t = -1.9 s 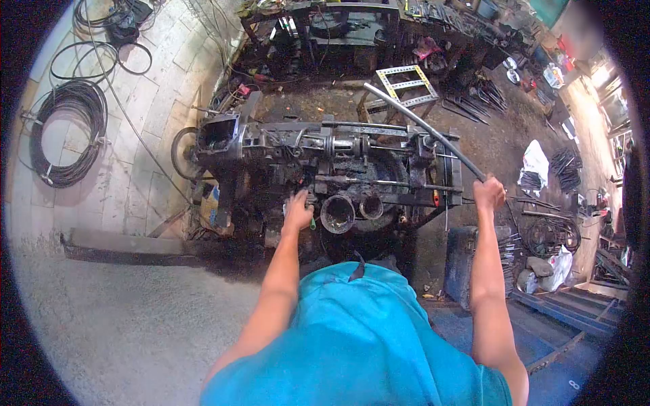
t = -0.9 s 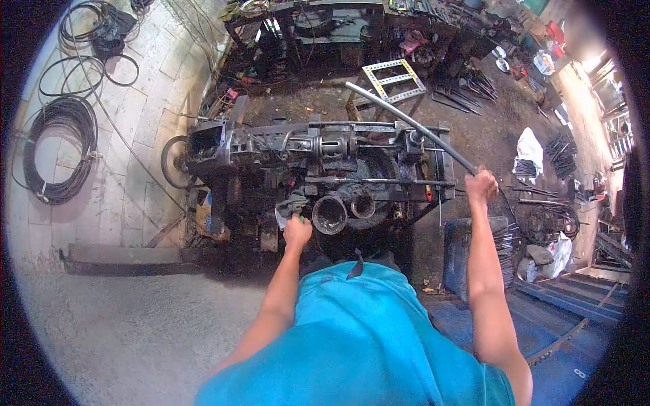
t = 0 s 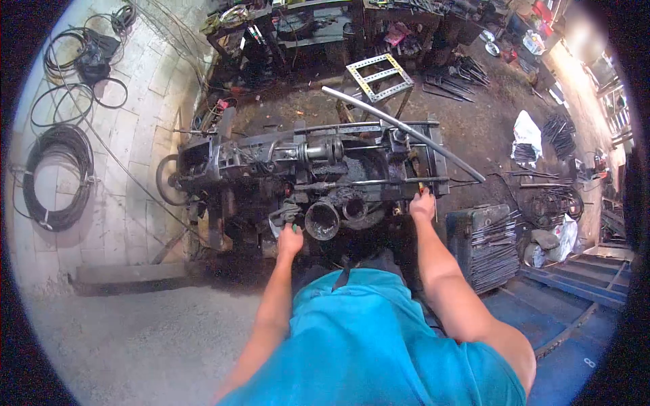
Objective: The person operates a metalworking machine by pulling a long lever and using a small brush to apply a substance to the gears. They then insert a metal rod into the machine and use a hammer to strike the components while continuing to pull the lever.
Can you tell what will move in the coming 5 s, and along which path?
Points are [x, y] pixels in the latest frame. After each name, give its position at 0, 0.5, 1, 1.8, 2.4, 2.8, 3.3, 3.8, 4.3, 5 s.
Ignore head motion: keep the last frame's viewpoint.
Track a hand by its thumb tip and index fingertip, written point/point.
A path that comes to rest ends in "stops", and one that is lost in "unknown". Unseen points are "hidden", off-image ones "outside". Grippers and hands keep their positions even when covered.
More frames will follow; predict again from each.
small wooden-handled brush: [418, 175] [416, 181] [365, 174] [354, 155] [370, 152] [376, 149] [388, 183] [417, 165] stops
right hand: [418, 194]/[425, 192] [414, 199]/[420, 201] [381, 189]/[386, 188] [361, 155]/[369, 155] [374, 158]/[380, 156] [381, 146]/[386, 148] [406, 195]/[406, 196] [426, 201]/[427, 202] [449, 164]/[454, 163] [449, 155]/[455, 160]

